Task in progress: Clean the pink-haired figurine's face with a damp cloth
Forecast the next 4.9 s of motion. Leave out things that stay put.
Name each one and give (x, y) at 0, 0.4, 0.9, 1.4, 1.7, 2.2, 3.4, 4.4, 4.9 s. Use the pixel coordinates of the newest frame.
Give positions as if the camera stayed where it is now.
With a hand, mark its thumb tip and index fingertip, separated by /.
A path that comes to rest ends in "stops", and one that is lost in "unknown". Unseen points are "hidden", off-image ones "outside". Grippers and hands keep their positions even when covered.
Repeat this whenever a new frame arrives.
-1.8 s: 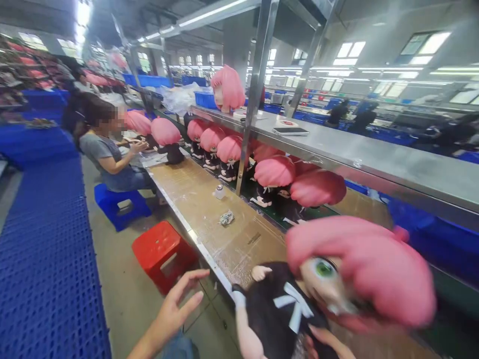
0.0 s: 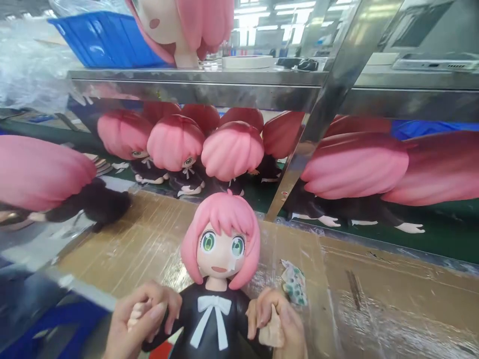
pink-haired figurine in black dress: (217, 281) (170, 288) (155, 313) (163, 307) (167, 304) (169, 302) hidden hidden (160, 296)
white cloth with green stains: (294, 284) (294, 284) (294, 284) (294, 284) (294, 284) (294, 284) (294, 284) (293, 273) (297, 280)
small piece of translucent tape: (234, 262) (234, 262) (234, 262) (184, 291) (188, 288) (266, 294) outside hidden hidden
left hand: (158, 296)/(154, 319) (120, 288)/(116, 305) (114, 318)/(111, 331) unknown
right hand: (284, 303)/(263, 322) (207, 328)/(190, 336) (193, 354)/outside (181, 307)/(177, 301) (183, 303)/(181, 303) (247, 301)/(257, 304) outside (299, 279)/(307, 274) (311, 275)/(314, 271)

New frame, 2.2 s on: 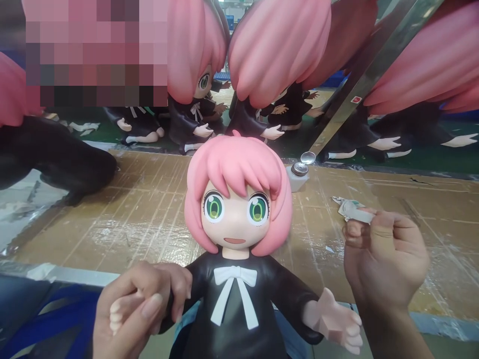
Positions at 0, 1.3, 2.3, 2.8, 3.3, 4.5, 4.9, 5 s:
pink-haired figurine in black dress: (235, 254) hidden hidden (215, 251) stops
white cloth with green stains: (348, 207) (348, 207) (350, 205) (392, 193) outside hidden (264, 222) (263, 226)
small piece of translucent tape: (362, 215) (459, 333) hidden hidden hidden hidden hidden hidden
small slim whitish tool: hidden hidden hidden hidden hidden hidden outside (368, 311)
right hand: (380, 211)/(379, 219) outside (366, 205)/(370, 200) (435, 170)/(421, 173) unknown

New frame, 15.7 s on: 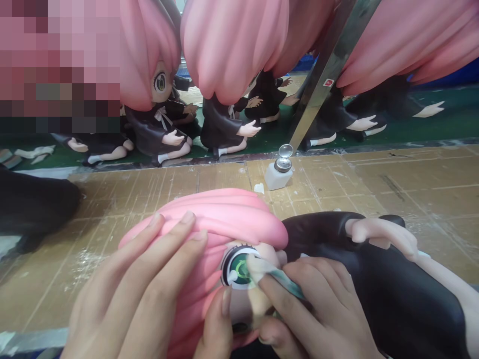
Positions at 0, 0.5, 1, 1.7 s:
right hand: (272, 336)/(262, 284) (270, 326)/(259, 285) unknown

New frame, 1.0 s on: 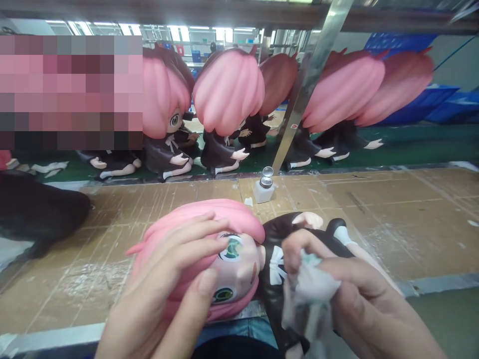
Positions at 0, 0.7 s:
pink-haired figurine in black dress: (260, 267) (291, 350)
left hand: (201, 262)/(227, 238) (331, 279)/(287, 283)
right hand: (341, 307)/(302, 310) (383, 329)/(362, 354)

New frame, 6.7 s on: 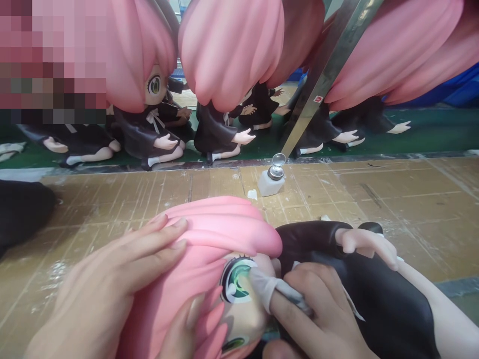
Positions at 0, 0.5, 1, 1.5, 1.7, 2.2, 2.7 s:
white cloth with green stains: (273, 289) (255, 274) (339, 323) hidden hidden hidden hidden
right hand: (255, 340)/(250, 276) (253, 348)/(247, 277) outside/(298, 299) unknown

